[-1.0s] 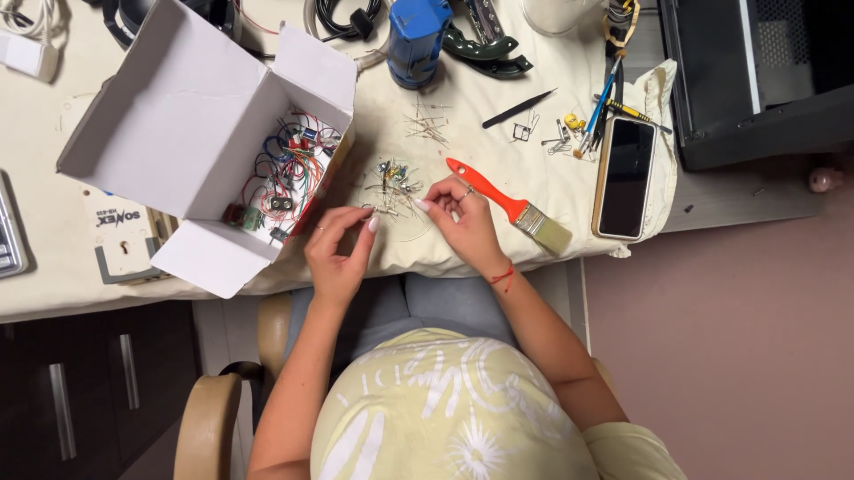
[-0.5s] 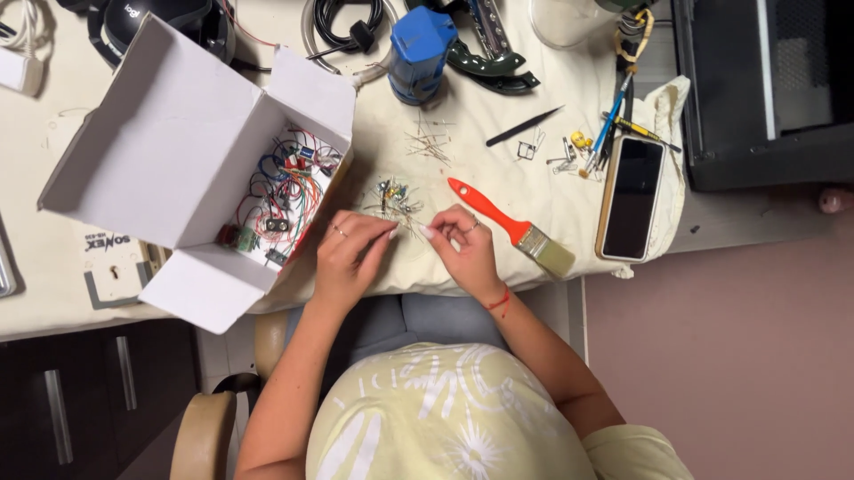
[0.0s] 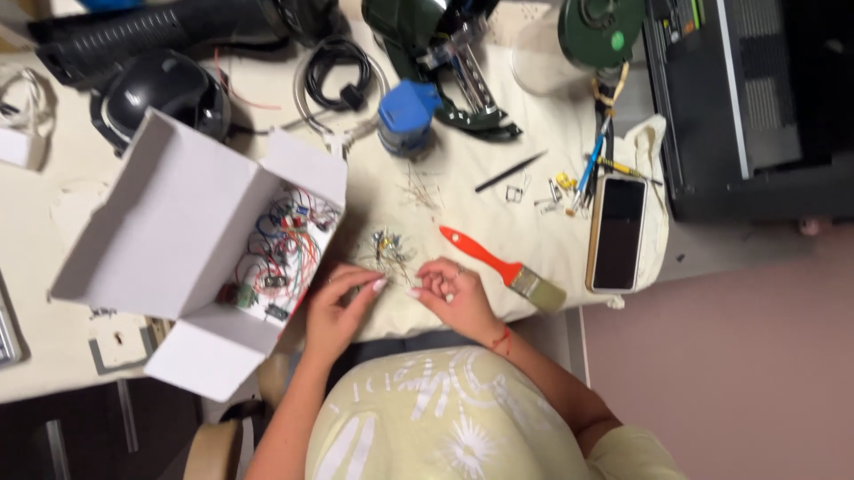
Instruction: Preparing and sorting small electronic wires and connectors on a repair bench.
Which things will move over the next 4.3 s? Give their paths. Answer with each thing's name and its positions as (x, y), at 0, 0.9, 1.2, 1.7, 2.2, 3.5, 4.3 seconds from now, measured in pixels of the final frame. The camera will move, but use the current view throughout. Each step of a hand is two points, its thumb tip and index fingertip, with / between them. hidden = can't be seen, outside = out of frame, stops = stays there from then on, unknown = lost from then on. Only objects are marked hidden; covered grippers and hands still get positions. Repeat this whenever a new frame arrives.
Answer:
small resistor with thin wire leads: (400, 281) (396, 248) (392, 245) (396, 239) (398, 229) (405, 228) (402, 239)
left hand: (380, 285)/(382, 277) (383, 259)/(389, 251) (379, 253)/(388, 246) (382, 252)/(392, 244) (395, 244)/(398, 235) stops
right hand: (415, 292)/(418, 274) (405, 245)/(403, 237) (399, 242)/(398, 234) (402, 235)/(402, 227) (402, 224)/(402, 217) (414, 225)/(416, 223) (426, 220)/(429, 219)

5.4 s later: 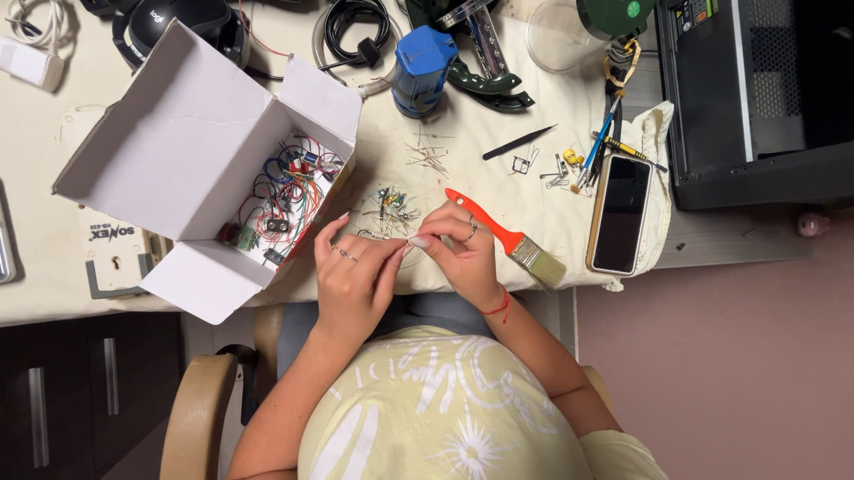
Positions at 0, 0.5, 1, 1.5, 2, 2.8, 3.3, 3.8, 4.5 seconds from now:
small resistor with thin wire leads: (407, 243) (408, 244) (444, 192) (431, 146) hidden hidden hidden hidden hidden
small electronic component with wire legs: hidden hidden hidden hidden (400, 228) (403, 227) (399, 220) (406, 220) (425, 218)
left hand: (405, 245)/(403, 246) (406, 247)/(403, 248) (396, 251)/(396, 251) (364, 263)/(363, 261) (361, 267)/(363, 270) (394, 227)/(396, 217) (387, 213)/(389, 211) (400, 206)/(401, 206) (422, 206)/(422, 211)
right hand: (413, 235)/(414, 235) (413, 237)/(414, 240) (454, 191)/(455, 202) (440, 143)/(449, 121) (404, 237)/(402, 225) (408, 226)/(413, 217) (405, 227)/(400, 222) (417, 225)/(404, 220) (433, 224)/(422, 235)

